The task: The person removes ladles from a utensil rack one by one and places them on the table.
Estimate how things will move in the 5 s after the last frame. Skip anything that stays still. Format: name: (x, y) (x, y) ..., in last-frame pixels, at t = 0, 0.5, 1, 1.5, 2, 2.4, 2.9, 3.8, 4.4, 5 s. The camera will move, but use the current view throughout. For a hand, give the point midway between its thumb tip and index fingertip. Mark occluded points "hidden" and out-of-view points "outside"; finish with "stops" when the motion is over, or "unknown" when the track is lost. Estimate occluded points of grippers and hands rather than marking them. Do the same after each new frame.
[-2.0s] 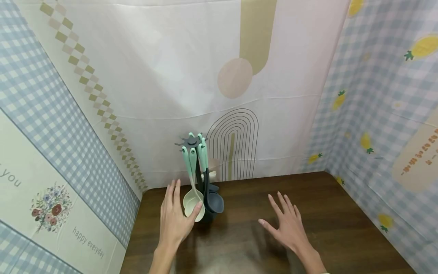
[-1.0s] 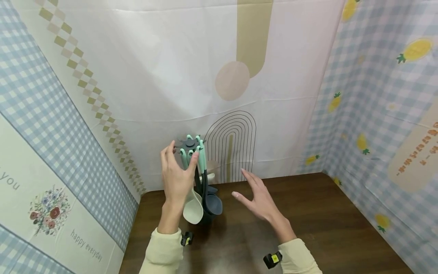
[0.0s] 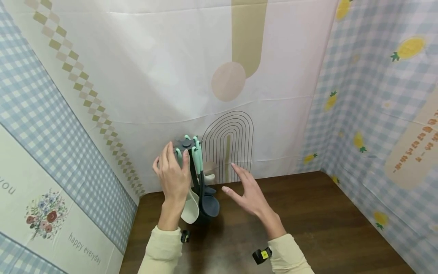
white ladle with mint handle: (204, 164) (204, 164) (204, 164) (204, 164) (204, 164) (204, 164) (209, 171) (210, 180) (212, 183) (217, 182)
left hand: (181, 146) (177, 143) (178, 141) (190, 138) (192, 140) (188, 138) (188, 139) (193, 141) (191, 139) (187, 136)

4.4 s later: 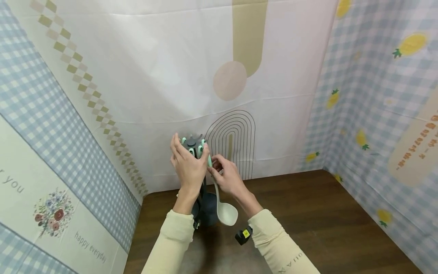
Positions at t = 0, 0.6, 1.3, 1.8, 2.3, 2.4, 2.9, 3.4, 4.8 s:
dark grey rotating utensil rack: (202, 189) (200, 182) (200, 182) (200, 180) stops
white ladle with mint handle: (215, 181) (219, 180) (215, 182) (216, 184) (216, 184) (216, 185) (216, 185) (219, 180) (250, 181)
right hand: (210, 166) (212, 167) (210, 168) (210, 170) (210, 170) (210, 170) (210, 170) (212, 167) (245, 165)

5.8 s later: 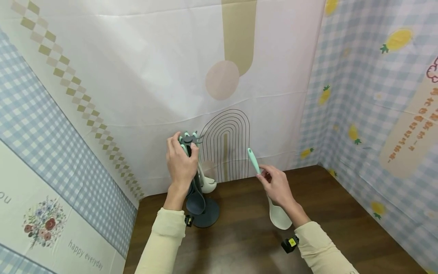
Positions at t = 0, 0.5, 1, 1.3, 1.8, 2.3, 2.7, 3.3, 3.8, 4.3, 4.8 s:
white ladle with mint handle: (265, 188) (273, 191) (285, 195) (292, 197) (304, 200) (313, 205) (321, 210) (327, 215) (330, 218) (332, 221) (332, 221)
right hand: (258, 171) (266, 175) (276, 178) (283, 180) (294, 183) (304, 190) (311, 195) (318, 201) (320, 205) (322, 210) (323, 211)

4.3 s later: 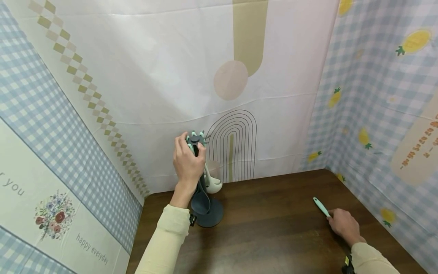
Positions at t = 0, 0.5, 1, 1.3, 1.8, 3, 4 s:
white ladle with mint handle: (339, 227) (339, 227) (340, 228) (340, 228) (346, 236) stops
right hand: (329, 215) (330, 216) (330, 217) (330, 215) (324, 204) (302, 190) (289, 183)

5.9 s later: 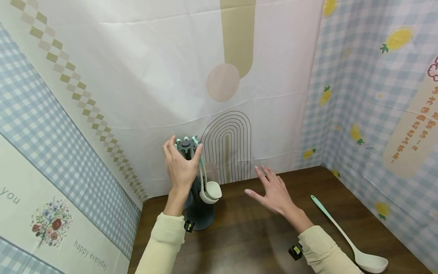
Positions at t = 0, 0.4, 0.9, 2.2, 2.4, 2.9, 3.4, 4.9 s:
white ladle with mint handle: (204, 169) (204, 169) (204, 169) (204, 169) (204, 169) (204, 169) (201, 175) (207, 179)

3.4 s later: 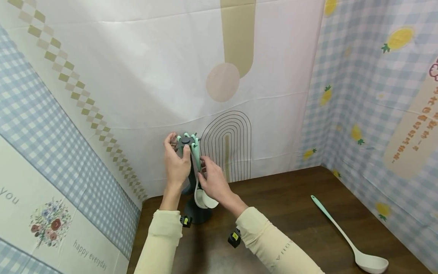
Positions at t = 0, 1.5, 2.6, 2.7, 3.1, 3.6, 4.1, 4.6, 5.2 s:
white ladle with mint handle: (201, 175) (206, 180) (213, 180) (215, 181) (220, 180) (229, 178) (241, 178) (251, 180) (264, 184)
right hand: (200, 165) (204, 168) (210, 167) (211, 168) (216, 168) (226, 165) (238, 165) (247, 166) (259, 170)

